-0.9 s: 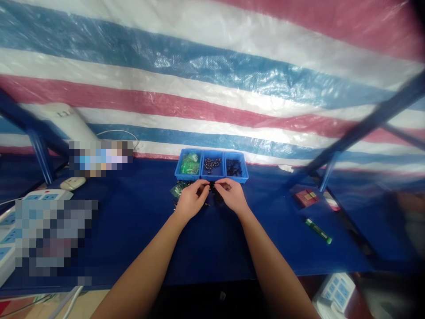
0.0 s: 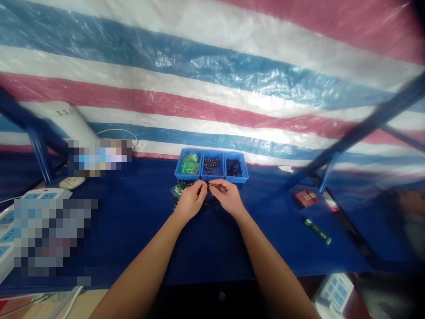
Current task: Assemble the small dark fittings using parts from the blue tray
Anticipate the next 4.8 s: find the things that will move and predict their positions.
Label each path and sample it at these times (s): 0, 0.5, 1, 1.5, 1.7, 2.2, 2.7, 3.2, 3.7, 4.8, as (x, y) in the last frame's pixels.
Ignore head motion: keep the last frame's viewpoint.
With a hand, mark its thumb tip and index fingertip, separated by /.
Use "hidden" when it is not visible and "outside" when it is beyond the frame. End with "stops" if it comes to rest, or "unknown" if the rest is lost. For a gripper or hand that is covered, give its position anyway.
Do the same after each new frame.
small dark fitting: (208, 183) (208, 184) (208, 184) (207, 184) (206, 184) (206, 185) (208, 184) (206, 183) (207, 184) (216, 180)
left hand: (206, 187)/(208, 191) (207, 187)/(207, 195) (207, 187)/(205, 196) (206, 187)/(206, 193) (205, 186)/(203, 197) (204, 186)/(202, 197) (205, 187)/(205, 186) (205, 186)/(206, 187) (206, 186)/(206, 191) (205, 186)/(207, 192)
right hand: (211, 188)/(210, 184) (210, 188)/(209, 184) (210, 190)/(208, 185) (209, 191)/(207, 185) (209, 190)/(207, 185) (208, 192)/(206, 187) (211, 189)/(209, 183) (210, 190)/(208, 184) (210, 190)/(208, 184) (218, 182)/(217, 179)

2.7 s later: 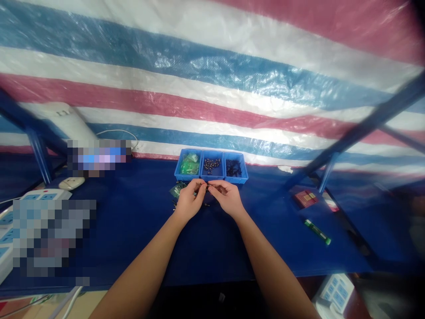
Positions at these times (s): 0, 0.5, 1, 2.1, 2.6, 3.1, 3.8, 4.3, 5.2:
small dark fitting: (207, 183) (206, 183) (206, 184) (216, 180) hidden hidden hidden hidden hidden
left hand: (205, 187)/(205, 186) (204, 186)/(206, 187) (205, 186)/(205, 191) (205, 186)/(206, 192) (205, 187)/(206, 192) stops
right hand: (210, 189)/(209, 183) (209, 189)/(208, 183) (209, 190)/(207, 184) (218, 182)/(217, 179) (219, 183)/(216, 179) (223, 189)/(221, 187) (222, 189)/(220, 188) (222, 192)/(219, 190) (220, 192)/(217, 191)

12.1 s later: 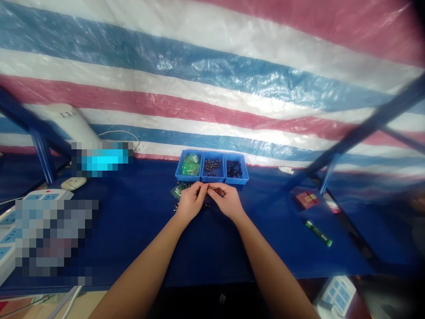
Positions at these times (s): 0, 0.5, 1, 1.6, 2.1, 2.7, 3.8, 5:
left hand: (206, 187)/(206, 193) (207, 187)/(207, 188) (208, 188)/(208, 186) (207, 187)/(207, 189) (207, 187)/(208, 188) (207, 188)/(208, 185) (207, 188)/(208, 190) (208, 190)/(211, 182)

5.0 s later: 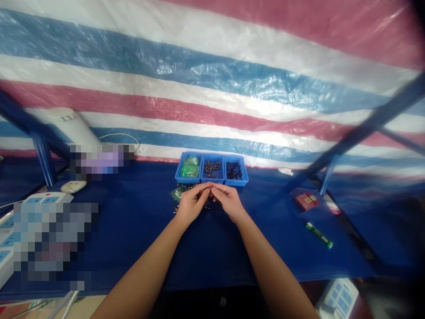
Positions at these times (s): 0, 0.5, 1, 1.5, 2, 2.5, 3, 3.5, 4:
small dark fitting: (211, 187) (211, 187) (217, 181) (234, 178) hidden hidden hidden hidden hidden
right hand: (213, 190)/(208, 184) (211, 192)/(207, 183) (220, 184)/(218, 179) (235, 184)/(235, 176) (223, 185)/(217, 182) (223, 190)/(223, 187) (222, 191)/(221, 191) (215, 188)/(214, 183) (214, 189)/(213, 183)

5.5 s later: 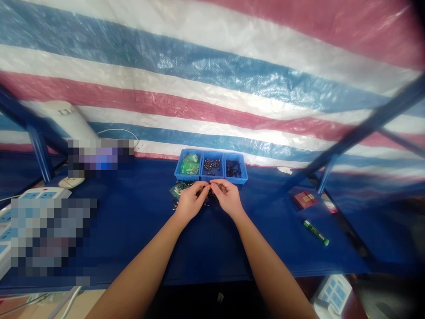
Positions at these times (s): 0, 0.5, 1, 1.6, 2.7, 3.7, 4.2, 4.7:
small dark fitting: hidden hidden hidden hidden hidden hidden (211, 194) (212, 185)
left hand: (208, 189)/(209, 187) (207, 187)/(208, 190) (207, 187)/(208, 186) (205, 186)/(204, 194) (206, 188)/(207, 192) (206, 187)/(203, 198) (205, 187)/(203, 198) (207, 187)/(206, 188)
right hand: (213, 185)/(210, 183) (211, 188)/(208, 184) (211, 187)/(209, 183) (209, 191)/(206, 184) (211, 190)/(208, 183) (216, 186)/(214, 182) (213, 197)/(212, 195) (215, 187)/(213, 188)

